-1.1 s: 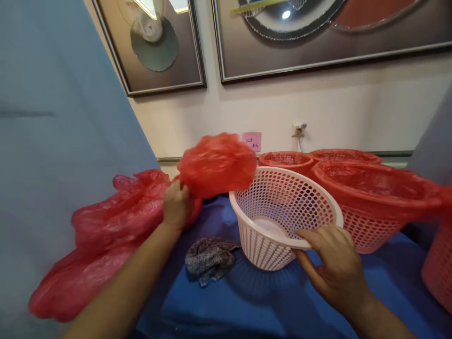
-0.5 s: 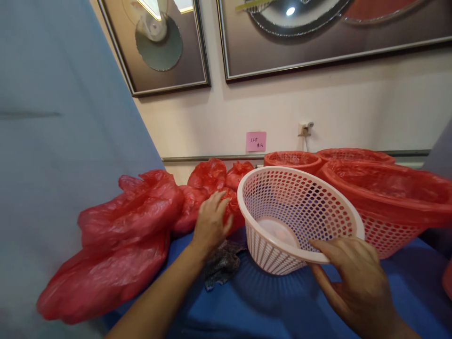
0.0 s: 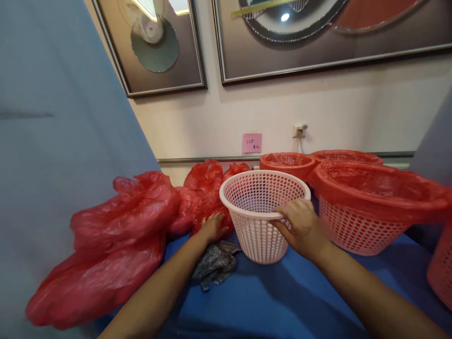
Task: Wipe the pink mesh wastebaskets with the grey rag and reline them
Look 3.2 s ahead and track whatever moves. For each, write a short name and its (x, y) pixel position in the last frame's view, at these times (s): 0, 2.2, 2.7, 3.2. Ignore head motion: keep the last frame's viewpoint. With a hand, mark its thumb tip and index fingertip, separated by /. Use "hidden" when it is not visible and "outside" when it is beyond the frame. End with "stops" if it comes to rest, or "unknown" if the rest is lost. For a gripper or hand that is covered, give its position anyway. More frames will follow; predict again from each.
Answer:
small puffed red plastic bag: (183, 210) (278, 168) (288, 165) hidden
right hand: (274, 220)/(275, 216) (292, 267)/(283, 265) (292, 266)/(282, 263) (293, 262)/(283, 259)

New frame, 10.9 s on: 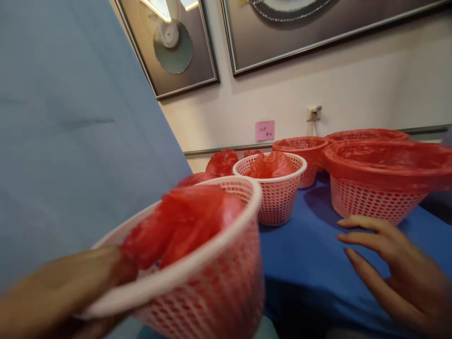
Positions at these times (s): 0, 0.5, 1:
large pink mesh wastebasket: hidden (155, 211) (175, 197)
large pink mesh wastebasket: (381, 186) (381, 186) (366, 180)
large puffed red plastic bag: hidden (155, 189) (169, 176)
red plastic bin liner: (387, 162) (387, 162) (375, 154)
right hand: (351, 255)/(340, 240) (355, 234)/(350, 224) (384, 172)/(384, 171)

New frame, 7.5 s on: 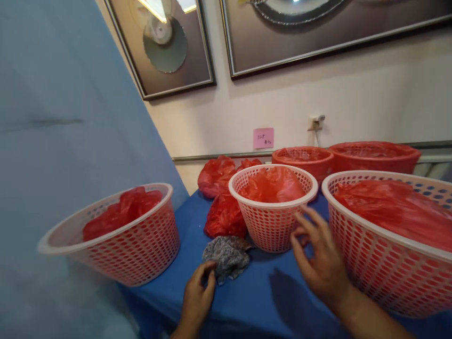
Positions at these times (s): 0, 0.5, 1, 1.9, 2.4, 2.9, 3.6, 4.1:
small pink mesh wastebasket: (273, 212) (281, 212) (194, 141) (184, 199) (180, 196) (180, 194) (184, 185) (184, 185)
large pink mesh wastebasket: (124, 240) (124, 240) (124, 240) (125, 264) (130, 249) (129, 246) (153, 211) (168, 188)
small puffed red plastic bag: (273, 186) (281, 188) (210, 104) (183, 179) (178, 177) (176, 176) (181, 169) (181, 169)
large puffed red plastic bag: (124, 214) (124, 214) (124, 214) (126, 241) (129, 226) (129, 225) (149, 206) (165, 191)
red plastic bin liner: hidden hidden (264, 202) (264, 202) (264, 202) (264, 202) (264, 202) (272, 205)
left hand: (214, 272)/(220, 265) (189, 282)/(193, 275) (115, 279)/(99, 267) (92, 277)/(83, 285) (109, 253)/(100, 259) (102, 255)/(95, 258) unknown
right hand: (295, 243)/(292, 218) (296, 221)/(302, 207) (212, 144)/(227, 136) (188, 194)/(190, 186) (190, 198)/(184, 184) (189, 194)/(180, 182) (216, 196)/(214, 182) (274, 211)/(271, 207)

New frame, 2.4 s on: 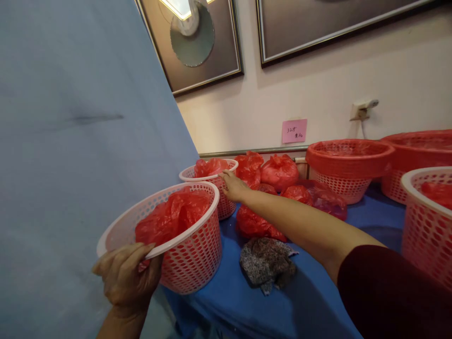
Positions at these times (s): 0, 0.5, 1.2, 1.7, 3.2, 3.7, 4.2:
small pink mesh wastebasket: (215, 188) (216, 186) (222, 177) stops
large pink mesh wastebasket: (173, 240) (172, 237) (193, 202) (207, 179) stops
small pink mesh wastebasket: (346, 172) (346, 172) (346, 172) (346, 172) (345, 158) (338, 164) (324, 163)
large puffed red plastic bag: (173, 217) (173, 216) (195, 197) (215, 181) stops
small red plastic bin liner: (348, 157) (348, 157) (348, 157) (348, 157) (351, 137) (334, 137) (333, 189)
right hand: (225, 191)/(217, 176) (223, 186)/(213, 174) (252, 190)/(249, 174) (317, 208)/(313, 203) (310, 228)/(303, 225) (314, 218)/(314, 210) (326, 211)/(332, 195)

